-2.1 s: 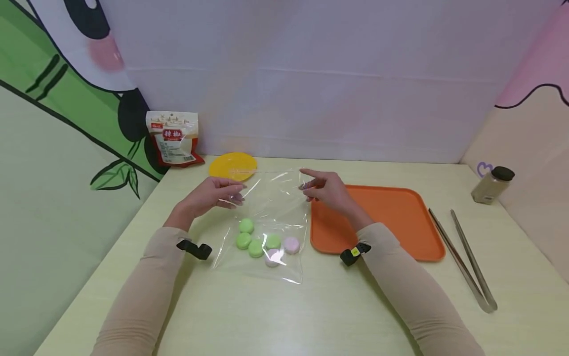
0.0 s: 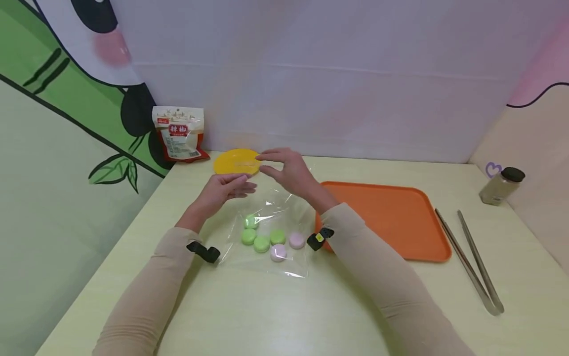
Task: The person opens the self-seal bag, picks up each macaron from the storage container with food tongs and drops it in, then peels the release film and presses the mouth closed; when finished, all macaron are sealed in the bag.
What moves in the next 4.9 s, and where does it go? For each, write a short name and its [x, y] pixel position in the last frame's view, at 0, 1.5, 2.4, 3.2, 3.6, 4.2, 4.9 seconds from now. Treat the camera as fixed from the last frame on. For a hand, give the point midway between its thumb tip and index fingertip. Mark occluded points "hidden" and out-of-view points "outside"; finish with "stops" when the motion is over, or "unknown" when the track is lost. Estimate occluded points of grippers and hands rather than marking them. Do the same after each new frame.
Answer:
thin clear release film strip: hidden [280, 169] [278, 164] [331, 166] [334, 170] [355, 173] [380, 194]
left hand: [242, 176] [246, 191] [240, 188] stops
right hand: [252, 164] [231, 170] [279, 129] [365, 150] [373, 157] [391, 162] [409, 175]

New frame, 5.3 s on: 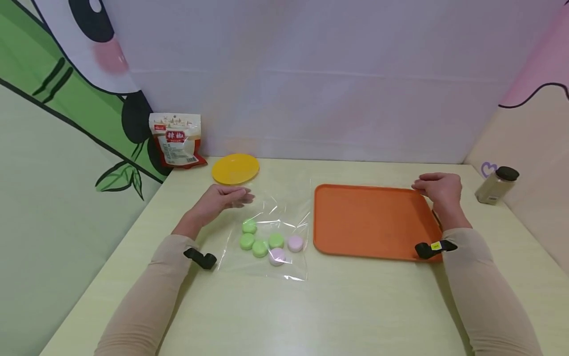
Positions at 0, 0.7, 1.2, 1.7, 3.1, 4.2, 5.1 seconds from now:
left hand: [241, 191] [240, 191] [240, 191] [241, 191] [239, 182] [236, 175] [234, 176]
right hand: [407, 179] [400, 191] [369, 154] [308, 178] [296, 180] [302, 178] [302, 177]

